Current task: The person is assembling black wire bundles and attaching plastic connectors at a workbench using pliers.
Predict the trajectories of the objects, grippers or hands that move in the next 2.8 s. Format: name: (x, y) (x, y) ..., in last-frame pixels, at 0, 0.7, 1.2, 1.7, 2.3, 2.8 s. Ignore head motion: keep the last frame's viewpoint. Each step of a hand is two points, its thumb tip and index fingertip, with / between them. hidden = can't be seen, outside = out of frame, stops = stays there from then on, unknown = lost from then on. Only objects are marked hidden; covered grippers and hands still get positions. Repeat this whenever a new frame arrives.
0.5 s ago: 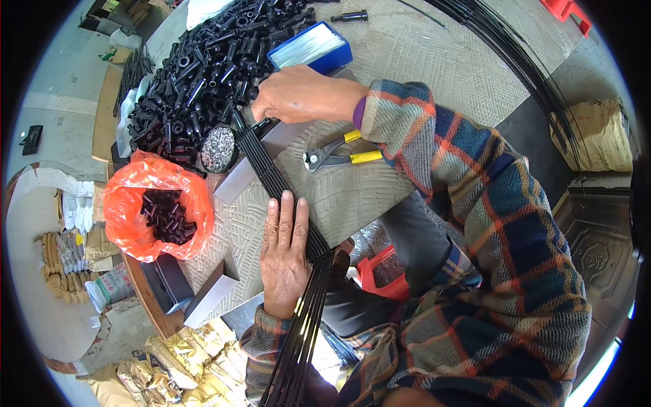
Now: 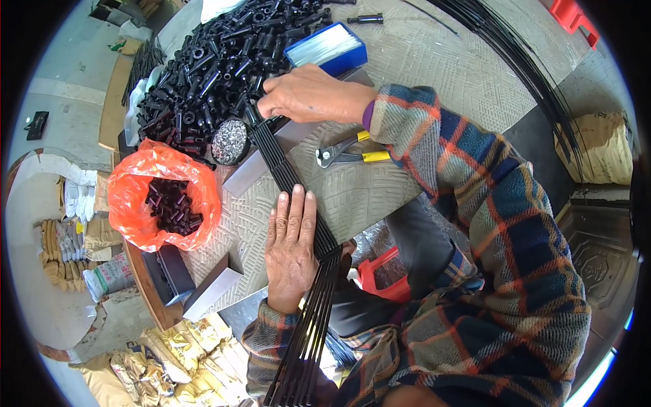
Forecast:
bundle of black metal ribs: (325, 244) (322, 248) (321, 244) (328, 264) (328, 263) hidden
left hand: (348, 246)/(308, 194) (313, 241)/(304, 198) (305, 241)/(303, 196) (354, 269)/(309, 216) (357, 269)/(312, 216) unknown
right hand: (280, 108)/(278, 111) (280, 107)/(285, 106) (264, 121)/(268, 115) (319, 41)/(319, 39) (310, 37)/(311, 36) (236, 112)/(238, 115)

